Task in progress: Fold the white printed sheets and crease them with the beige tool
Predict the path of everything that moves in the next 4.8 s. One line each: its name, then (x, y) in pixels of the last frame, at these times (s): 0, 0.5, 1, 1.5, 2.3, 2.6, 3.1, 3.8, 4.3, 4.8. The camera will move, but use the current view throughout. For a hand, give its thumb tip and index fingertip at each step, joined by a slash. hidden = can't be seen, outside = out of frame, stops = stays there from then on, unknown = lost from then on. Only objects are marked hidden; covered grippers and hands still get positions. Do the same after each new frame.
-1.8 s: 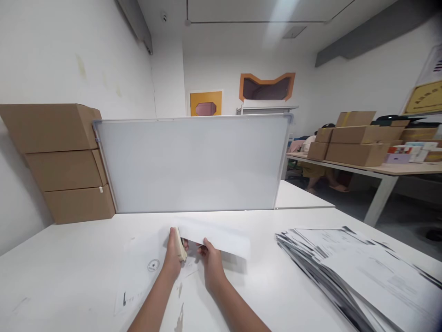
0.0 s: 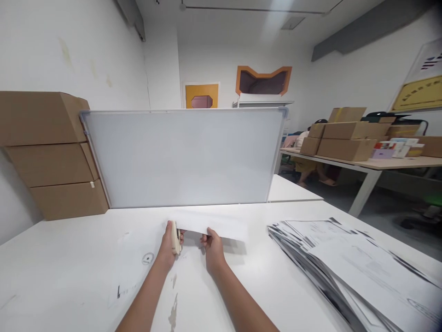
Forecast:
left hand: (171, 219)/(181, 230) (172, 220)/(180, 232) (173, 220)/(180, 232) (172, 220)/(180, 233) (160, 226)/(170, 233) (170, 231)/(171, 229) (179, 230)/(178, 230) (175, 231)/(174, 233) (172, 223)/(176, 229) (176, 223)/(181, 234)

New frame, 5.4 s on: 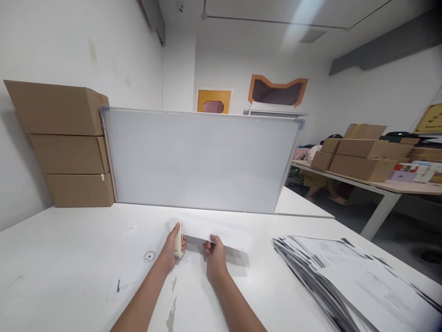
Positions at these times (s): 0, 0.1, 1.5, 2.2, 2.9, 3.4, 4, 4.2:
left hand: (180, 222)/(185, 239) (180, 222)/(185, 238) (187, 224)/(191, 239) (187, 225)/(189, 236) (187, 224)/(190, 237) (187, 224)/(190, 238) (190, 227)/(193, 243) (190, 227)/(193, 243)

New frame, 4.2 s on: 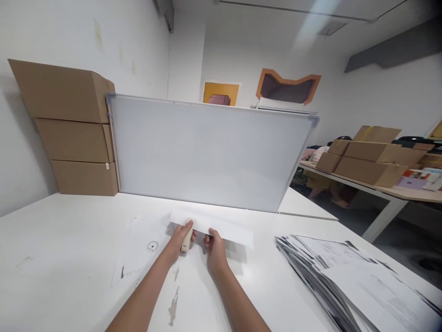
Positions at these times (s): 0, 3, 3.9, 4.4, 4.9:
beige stapler-like tool: (186, 240) (185, 243) (179, 232) (186, 239) (188, 240)
white printed sheet with round logo: (144, 251) hidden (195, 225) (237, 195) (186, 210)
left hand: (193, 220)/(196, 235) (188, 222)/(194, 230) (176, 215)/(185, 221) (191, 222)/(198, 230) (193, 225)/(197, 228)

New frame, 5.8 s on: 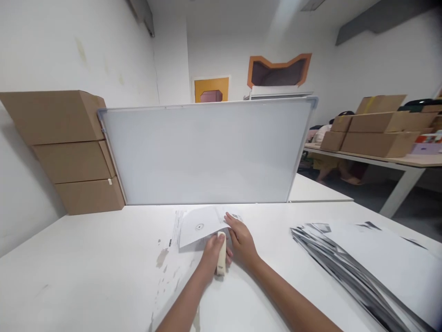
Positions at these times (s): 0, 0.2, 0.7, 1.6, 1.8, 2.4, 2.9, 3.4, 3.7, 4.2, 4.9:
beige stapler-like tool: (221, 255) (218, 252) (211, 247) (210, 246) (210, 246) (210, 248) (211, 249) (214, 251) stops
white printed sheet with round logo: (207, 226) (205, 224) (209, 221) (203, 219) (202, 220) (202, 221) (202, 220) (205, 217) (205, 218) (203, 222) (202, 223)
left hand: (225, 234)/(229, 242) (217, 228)/(223, 241) (209, 225)/(217, 236) (207, 225)/(208, 231) (207, 225)/(208, 231) (209, 226)/(210, 234) (210, 226)/(211, 233) (216, 229)/(217, 234) (216, 230)/(217, 235) (218, 230)/(219, 237) (216, 230)/(217, 228)
right hand: (231, 229)/(222, 218) (227, 234)/(214, 226) (232, 236)/(215, 233) (226, 238)/(214, 237) (226, 238)/(214, 236) (227, 239)/(214, 236) (222, 243)/(210, 232) (222, 242)/(213, 227) (222, 242)/(213, 228) (223, 244)/(214, 231) (221, 240)/(212, 233)

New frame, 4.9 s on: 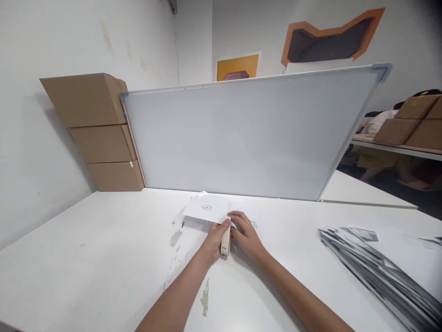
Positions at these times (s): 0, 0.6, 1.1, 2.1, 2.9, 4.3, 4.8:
left hand: (230, 218)/(231, 216) (230, 218)/(231, 217) (229, 218)/(230, 221) (230, 218)/(230, 220) (231, 218)/(232, 225) (231, 218)/(231, 222) (230, 218)/(232, 220)

